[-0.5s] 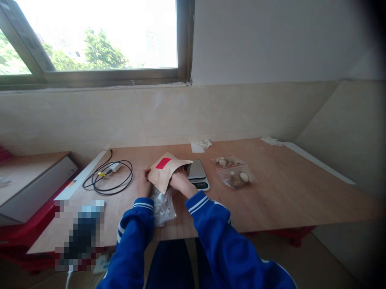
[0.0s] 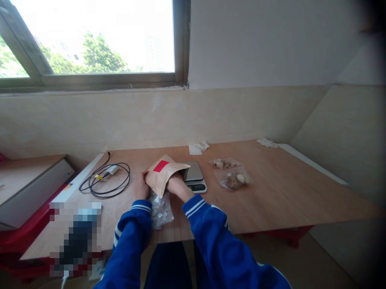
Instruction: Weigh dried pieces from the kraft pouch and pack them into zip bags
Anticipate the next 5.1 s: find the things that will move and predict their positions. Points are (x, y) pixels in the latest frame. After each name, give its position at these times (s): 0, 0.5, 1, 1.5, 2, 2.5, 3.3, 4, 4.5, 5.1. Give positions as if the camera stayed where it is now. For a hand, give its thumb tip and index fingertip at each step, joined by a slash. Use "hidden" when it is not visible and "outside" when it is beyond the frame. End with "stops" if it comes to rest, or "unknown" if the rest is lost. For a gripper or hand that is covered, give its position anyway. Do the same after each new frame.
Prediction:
kraft paper pouch: (164, 173) (163, 172) (163, 164) (157, 156) (157, 156) (156, 157) (157, 158) (161, 160) (161, 161) (166, 175)

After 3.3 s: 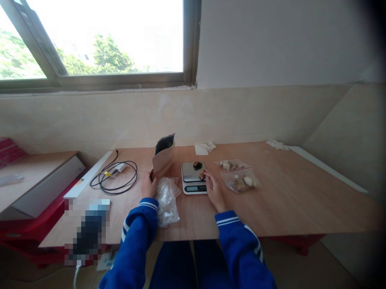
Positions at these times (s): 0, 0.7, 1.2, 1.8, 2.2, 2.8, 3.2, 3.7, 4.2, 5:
kraft paper pouch: (163, 157) (167, 159) (167, 160) (172, 174) (172, 174) (171, 173) (170, 172) (170, 163) (168, 160) (168, 160)
large handful of brown dried slices: hidden hidden hidden hidden hidden (175, 188) (176, 178) (198, 163) (195, 167) (193, 172)
right hand: (207, 178)/(203, 173) (166, 172)/(165, 159) (164, 165)/(162, 159) unknown

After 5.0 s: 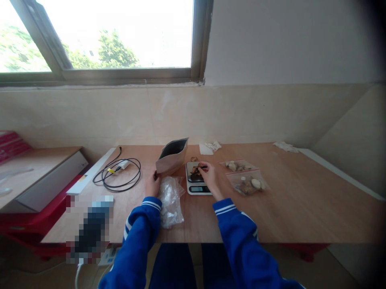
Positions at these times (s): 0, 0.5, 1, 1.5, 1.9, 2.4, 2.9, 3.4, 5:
kraft paper pouch: (172, 158) (172, 158) (173, 158) (173, 158) (171, 157) (169, 155) (167, 154) (169, 156) (175, 171)
right hand: (200, 167)/(199, 163) (208, 161)/(204, 158) (187, 153)/(188, 151) (192, 154)/(190, 152) (218, 170)/(215, 167) (213, 181)/(207, 178) (221, 181)/(214, 178) (219, 183)/(213, 180) unknown

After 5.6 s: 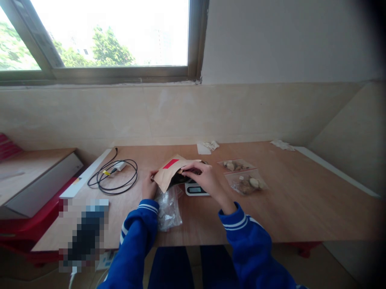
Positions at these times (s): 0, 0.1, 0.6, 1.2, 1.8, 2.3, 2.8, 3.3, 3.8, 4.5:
kraft paper pouch: (172, 171) (173, 171) (175, 165) (161, 153) stops
dark round dried slice: (183, 172) (183, 172) (203, 162) (191, 165) (197, 168) stops
left hand: (160, 179)/(159, 172) (160, 179)/(159, 172) (158, 178)/(159, 173) (158, 174)/(157, 173) (158, 175)/(157, 173) (158, 175)/(156, 173) (158, 174)/(156, 173) (158, 175)/(157, 173) (151, 174)/(148, 170) (148, 177)/(148, 174)
right hand: (183, 173)/(181, 172) (184, 172)/(183, 170) (208, 160)/(205, 159) (193, 159)/(194, 160) (195, 156)/(195, 155) (215, 178)/(216, 180) (198, 181)/(193, 174) (196, 180)/(192, 178) (204, 192)/(199, 189) (195, 176)/(194, 175)

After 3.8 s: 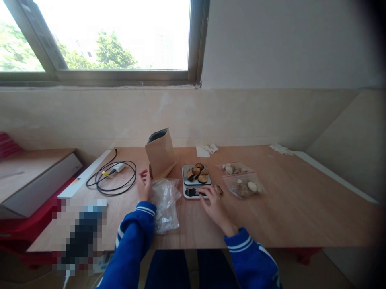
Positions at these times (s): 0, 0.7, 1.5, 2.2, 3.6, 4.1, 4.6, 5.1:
large handful of brown dried slices: (197, 176) (197, 176) (197, 176) (197, 176) (197, 176) (197, 176) (201, 174) (206, 174)
clear zip bag: hidden hidden hidden hidden (167, 209) (185, 191) (181, 185) (181, 186)
right hand: (202, 195)/(197, 192) (194, 179)/(193, 178) (228, 203)/(225, 203) (225, 204)/(221, 204) (187, 220)/(185, 215) (205, 199)/(201, 197) (201, 179)/(205, 167) (206, 176)/(207, 173)

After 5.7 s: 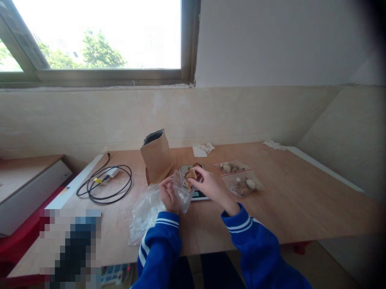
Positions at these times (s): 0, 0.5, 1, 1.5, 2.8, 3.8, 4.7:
small handful of dark dried slices: (197, 167) (197, 167) (197, 167) (197, 167) (197, 167) (195, 167) (191, 187)
large handful of brown dried slices: (191, 177) (181, 196) (179, 197) (179, 198) (181, 201) stops
dark round dried slice: (194, 171) (194, 171) (191, 173) (194, 174) (185, 188) hidden hidden
right hand: (188, 178)/(188, 175) (196, 168)/(191, 168) (188, 178)/(187, 168) (192, 174)/(191, 170) (180, 178)/(183, 187) (194, 167)/(193, 162) (184, 186)/(188, 193)

